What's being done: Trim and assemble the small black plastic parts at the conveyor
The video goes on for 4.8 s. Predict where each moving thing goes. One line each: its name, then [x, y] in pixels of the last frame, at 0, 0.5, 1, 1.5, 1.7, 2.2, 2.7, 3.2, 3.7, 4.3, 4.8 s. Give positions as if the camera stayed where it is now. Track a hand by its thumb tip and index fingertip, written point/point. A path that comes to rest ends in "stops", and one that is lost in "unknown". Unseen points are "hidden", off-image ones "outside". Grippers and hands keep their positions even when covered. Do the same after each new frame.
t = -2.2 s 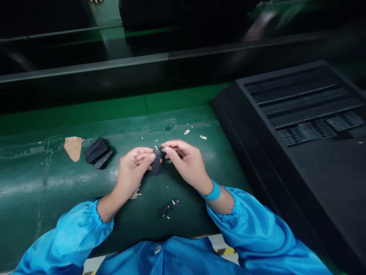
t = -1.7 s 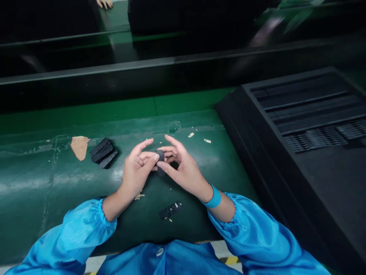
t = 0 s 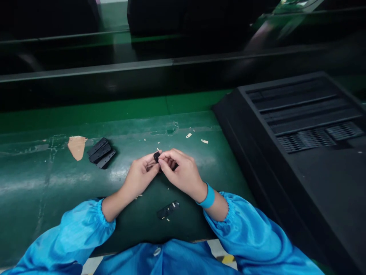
black plastic part with gold contacts: [157, 158] [158, 161] [161, 162] [160, 160] [160, 161] [160, 158] [160, 158] [160, 158] [159, 158] [160, 160] [157, 171]
left hand: [164, 164]/[167, 154] [159, 166]/[165, 150] [159, 169]/[167, 150] [163, 163]/[168, 159] [162, 163]/[166, 160] [160, 162]/[165, 159] [160, 163]/[164, 166] [159, 163]/[160, 171] [161, 162]/[166, 159] [161, 164]/[164, 169] [164, 172]/[158, 169]
right hand: [163, 160]/[161, 162] [163, 161]/[160, 164] [166, 163]/[164, 165] [165, 153]/[166, 150] [159, 157]/[156, 155] [161, 157]/[158, 144] [161, 157]/[155, 148] [161, 157]/[155, 148] [166, 155]/[156, 149] [159, 158]/[156, 154] [166, 178]/[163, 180]

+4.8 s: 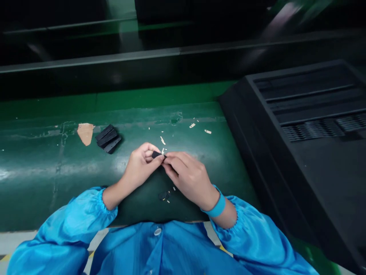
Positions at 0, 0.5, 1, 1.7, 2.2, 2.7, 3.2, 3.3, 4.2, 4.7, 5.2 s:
black plastic part with gold contacts: [160, 157] [167, 189] stops
small black and gold adhesive flex strip: hidden [133, 173] [138, 166] [145, 166] [147, 161] [147, 151] [150, 150] [150, 153] [152, 147] [157, 143] [161, 144]
left hand: [165, 158]/[160, 155] [137, 181]/[134, 177] [138, 171]/[138, 176] [141, 168]/[141, 167] [143, 164]/[142, 167] [147, 152]/[142, 151] [152, 151]/[146, 143] [150, 149]/[148, 142] [152, 150]/[152, 145] [157, 144]/[159, 145] [158, 146]/[161, 147]
right hand: [168, 163]/[164, 165] [166, 196]/[167, 197] [144, 172]/[147, 173] [150, 168]/[147, 167] [149, 163]/[144, 160] [151, 154]/[145, 149] [149, 156]/[145, 147] [153, 152]/[147, 149] [159, 145]/[152, 147] [162, 146]/[157, 144] [165, 143]/[160, 147]

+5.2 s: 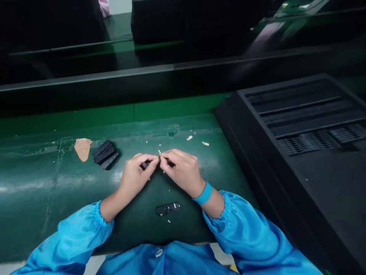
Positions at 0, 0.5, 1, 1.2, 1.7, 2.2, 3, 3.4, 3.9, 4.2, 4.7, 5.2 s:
small black and gold adhesive flex strip: [159, 158] [153, 150] [158, 156] [158, 158] [157, 159] [159, 160] [159, 158] [160, 159] [152, 153] [156, 155] [163, 154] [161, 155]
left hand: [156, 161]/[159, 161] [156, 156]/[153, 154] [162, 165]/[157, 153] [159, 163]/[158, 164] [155, 161]/[157, 160] [157, 163]/[159, 162] [156, 164]/[160, 162] [158, 163]/[160, 162] [151, 156]/[151, 155] [147, 166]/[154, 163] [139, 164]/[141, 161] [107, 160]/[104, 159]
right hand: [163, 157]/[158, 161] [168, 152]/[161, 145] [163, 159]/[160, 163] [162, 160]/[161, 163] [161, 161]/[155, 160] [165, 159]/[161, 164] [163, 160]/[161, 164] [166, 160]/[162, 166] [181, 146]/[182, 154] [161, 156]/[159, 164] [159, 156]/[164, 165] [159, 157]/[163, 164]

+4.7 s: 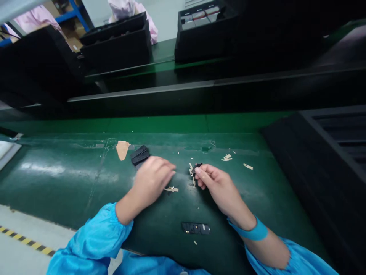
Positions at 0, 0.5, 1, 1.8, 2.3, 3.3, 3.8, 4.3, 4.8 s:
oblong black plastic cover: [141, 157] [142, 157] [141, 159] [188, 164] [187, 164] [192, 166] stops
left hand: [172, 171]/[174, 168] [142, 161]/[139, 159] [142, 162]/[138, 161] [197, 169]/[191, 164] [197, 171]/[191, 165] [197, 172]/[197, 166] [196, 171]/[195, 167] [198, 172]/[194, 168] [198, 175]/[194, 171]
right hand: [194, 168]/[197, 178] [193, 168]/[196, 176] [192, 169]/[196, 178] [200, 166]/[200, 170] [197, 169]/[197, 174] stops

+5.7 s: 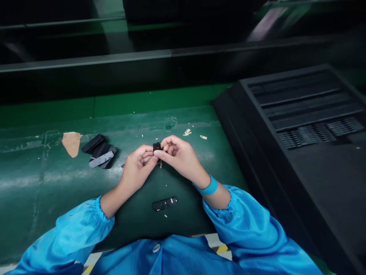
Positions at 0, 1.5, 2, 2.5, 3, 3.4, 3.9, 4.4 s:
left hand: [161, 157]/[157, 154] [156, 154]/[155, 149] [156, 154]/[156, 149] [155, 156]/[156, 149] [153, 156]/[156, 151] [154, 154]/[155, 146] [154, 149]/[151, 149] [151, 146]/[151, 149]
right hand: [155, 153]/[161, 148] [161, 156]/[153, 156] [162, 155]/[153, 154] [162, 156]/[155, 154] [163, 153]/[160, 158] [160, 155]/[158, 141] [155, 157]/[160, 155] [156, 154]/[157, 153]

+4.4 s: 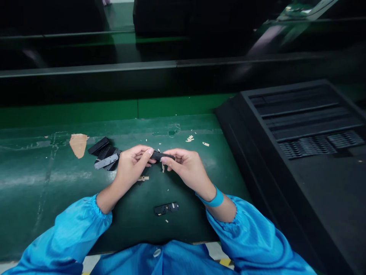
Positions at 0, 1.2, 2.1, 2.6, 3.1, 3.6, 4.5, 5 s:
oblong black plastic cover: [162, 157] [164, 156] [156, 154] [158, 154] [159, 155] [158, 158] [153, 154] [158, 157]
left hand: [156, 150]/[155, 153] [158, 154]/[154, 152] [154, 152]/[152, 150] [157, 154]/[152, 152] [157, 156]/[149, 150] [158, 154]/[151, 145] [159, 156]/[162, 151] [161, 162]/[166, 159]
right hand: [160, 158]/[161, 157] [164, 156]/[161, 152] [158, 159]/[155, 154] [165, 157]/[157, 153] [164, 159]/[157, 153] [159, 165]/[156, 143] [158, 164]/[154, 158] [161, 160]/[161, 161]

